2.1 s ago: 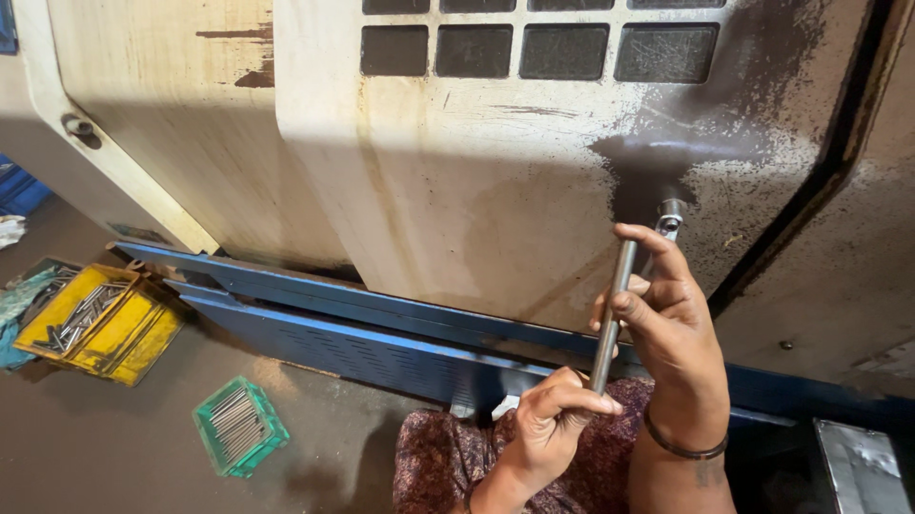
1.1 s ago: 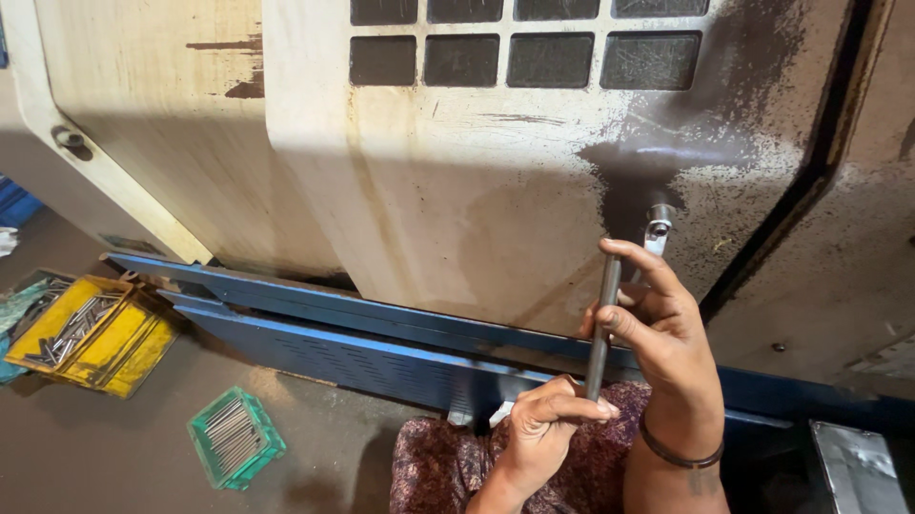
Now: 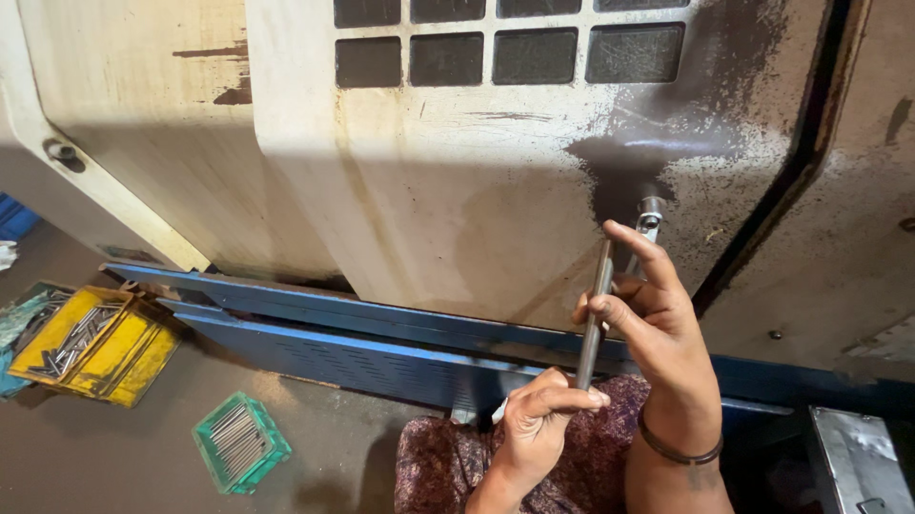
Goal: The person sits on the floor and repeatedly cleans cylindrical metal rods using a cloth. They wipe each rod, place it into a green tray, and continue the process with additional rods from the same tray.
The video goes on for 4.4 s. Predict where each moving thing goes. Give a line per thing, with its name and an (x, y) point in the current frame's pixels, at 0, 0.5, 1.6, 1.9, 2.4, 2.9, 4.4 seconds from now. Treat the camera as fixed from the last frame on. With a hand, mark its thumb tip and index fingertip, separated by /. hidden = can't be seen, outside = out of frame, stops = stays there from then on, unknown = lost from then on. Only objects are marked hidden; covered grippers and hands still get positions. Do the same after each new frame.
dull steel rod: (595, 314) (601, 310) (583, 309) (573, 311) (550, 347) (550, 349) (567, 323)
left hand: (589, 399)/(595, 398) (580, 389)/(592, 391) (547, 380)/(554, 373) (540, 352)/(537, 338) (520, 334)/(524, 320) (522, 337)/(527, 334) (585, 402)/(568, 398)
right hand: (597, 299)/(613, 228) (599, 298)/(615, 230) (577, 304)/(605, 234) (565, 316)/(571, 264) (540, 352)/(525, 328) (539, 360)/(523, 334) (572, 301)/(566, 245)

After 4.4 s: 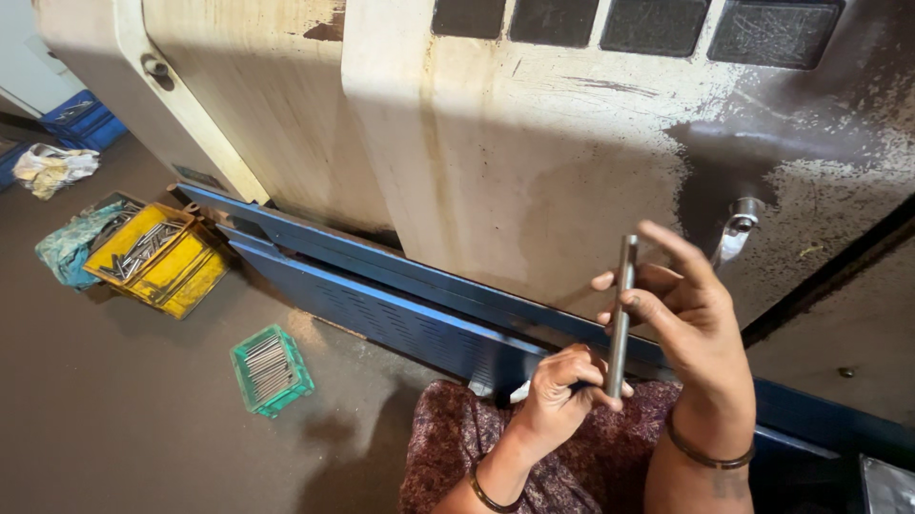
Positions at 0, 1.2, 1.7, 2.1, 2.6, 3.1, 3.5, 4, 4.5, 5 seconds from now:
dull steel rod: (622, 317) (840, 318) (668, 296) (642, 318) (646, 326) (888, 314) outside outside outside outside
left hand: (625, 399)/(608, 392) (620, 367)/(626, 364) (606, 376)/(598, 357) (613, 395)/(602, 384) (626, 395)/(612, 379) (626, 368)/(630, 365) (660, 350)/(673, 343) (753, 172)/(811, 121) (822, 154)/(843, 42) (820, 154)/(839, 51)
right hand: (633, 295)/(639, 237) (823, 317)/(752, 277) (659, 306)/(629, 318) (634, 332)/(613, 353) (640, 336)/(624, 361) outside/(860, 320) outside outside outside outside

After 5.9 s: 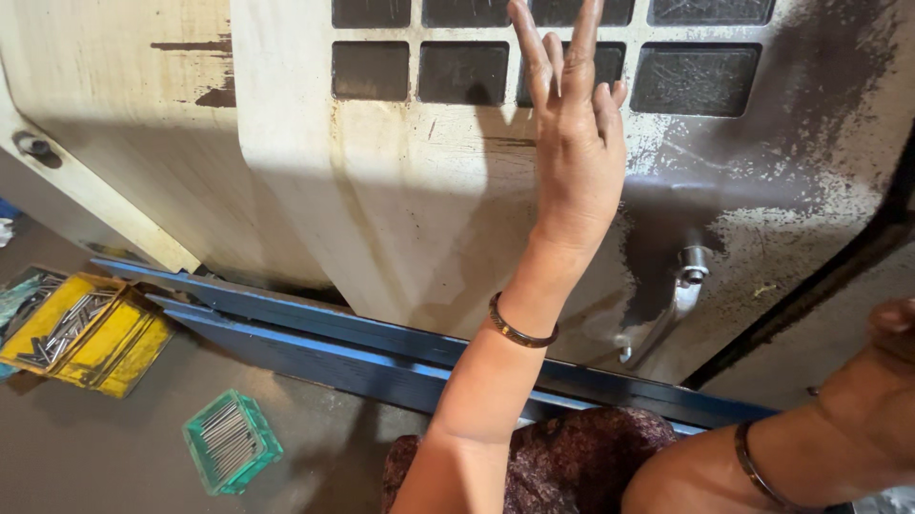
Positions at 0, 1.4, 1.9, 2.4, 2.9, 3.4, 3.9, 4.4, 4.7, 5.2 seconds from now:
dull steel rod: hidden hidden hidden hidden hidden hidden outside (801, 161) (776, 154) (838, 128)
cream sliding machine door with handle: (529, 197) (529, 197) (529, 197) (531, 198) (487, 188) (474, 188) (468, 193) stops
left hand: (605, 83)/(590, 8) (665, 226)/(649, 172) (658, 319)/(669, 277) (645, 316)/(657, 269) (600, 304)/(601, 281) (570, 296)/(569, 278) (561, 299)/(561, 288) (564, 308)/(565, 302) (566, 314)/(568, 307) (568, 316)/(570, 312)

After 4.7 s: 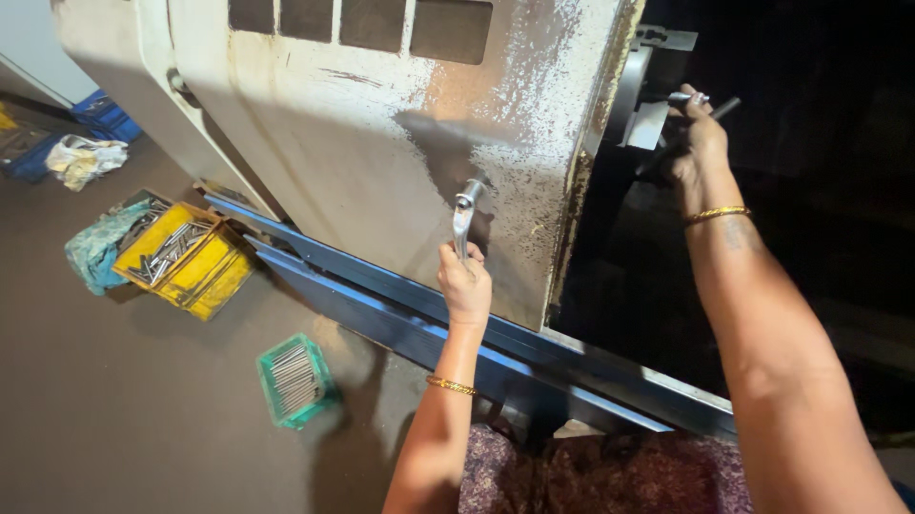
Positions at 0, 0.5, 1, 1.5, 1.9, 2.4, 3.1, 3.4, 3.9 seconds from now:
dull steel rod: (691, 136) (755, 115) (726, 106) (708, 107) (691, 100) stops
shiny machined steel rod: (688, 97) (692, 139) (672, 129) (711, 122) (670, 131) (676, 136) (663, 138) (662, 148) (708, 216)
right hand: (696, 75)/(681, 64) (835, 80)/(756, 95) (762, 62)/(694, 91) (707, 97)/(766, 81) (635, 113)/(735, 77) (633, 120)/(728, 82) (634, 118)/(730, 77) (634, 115)/(733, 70) (654, 165)/(686, 148)

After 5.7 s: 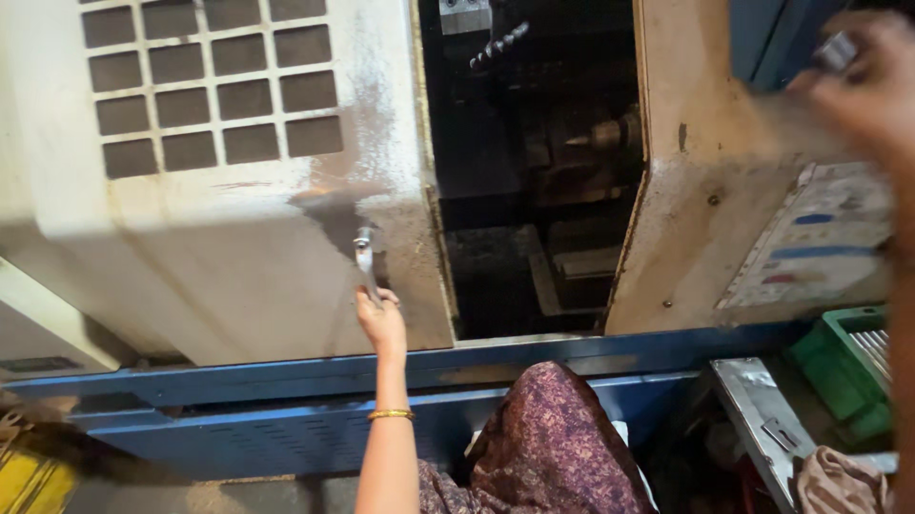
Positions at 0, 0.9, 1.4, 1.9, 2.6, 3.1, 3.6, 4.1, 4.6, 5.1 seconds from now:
shiny machined steel rod: hidden (520, 270) (485, 276) (479, 325) (471, 382) (475, 398) (485, 399) (513, 389) (642, 431) (629, 418)
cream sliding machine door with handle: (257, 228) (312, 232) (323, 232) (328, 238) stops
small flat metal snap gauge: (779, 435) (779, 435) (779, 435) (779, 435) (779, 435) (779, 435) (779, 435) (779, 435) (779, 435) (676, 465)
left hand: (385, 297)/(381, 285) (419, 309)/(422, 297) (420, 312)/(421, 303) (426, 383)/(403, 350) (451, 388)/(448, 379) (465, 397)/(456, 382) (470, 384)/(467, 387) (487, 382)/(494, 376) (534, 404)/(543, 402) (526, 400)/(535, 398)

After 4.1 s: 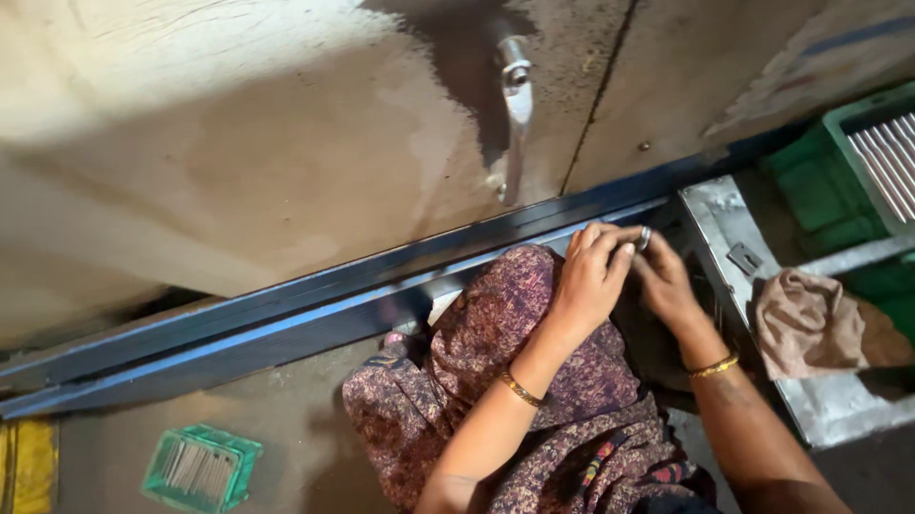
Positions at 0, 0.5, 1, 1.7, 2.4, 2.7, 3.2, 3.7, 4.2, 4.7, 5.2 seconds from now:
shiny machined steel rod: (643, 240) (776, 245) (767, 236) (667, 267) (636, 270) (632, 271) (622, 270) (683, 242) (752, 231) (795, 230) outside
small flat metal snap gauge: (745, 258) (745, 258) (739, 252) (630, 257) (621, 266) (619, 266) (613, 263) (625, 266) (714, 251) (782, 243) (827, 231)
left hand: (630, 246)/(636, 234) (706, 261)/(716, 255) (696, 259)/(706, 253) (622, 236)/(637, 233) (611, 224)/(627, 240) (611, 225)/(626, 243) (606, 225)/(618, 243) (615, 226)/(628, 242) (679, 244)/(672, 237) (699, 251)/(700, 253) (717, 243)/(718, 247)
right hand: (628, 252)/(625, 242) (753, 257)/(779, 253) (736, 250)/(759, 245) (662, 282)/(671, 260) (643, 287)/(644, 269) (639, 287)/(638, 272) (628, 285)/(625, 276) (677, 263)/(677, 262) (725, 247)/(734, 241) (767, 240)/(788, 235) outside

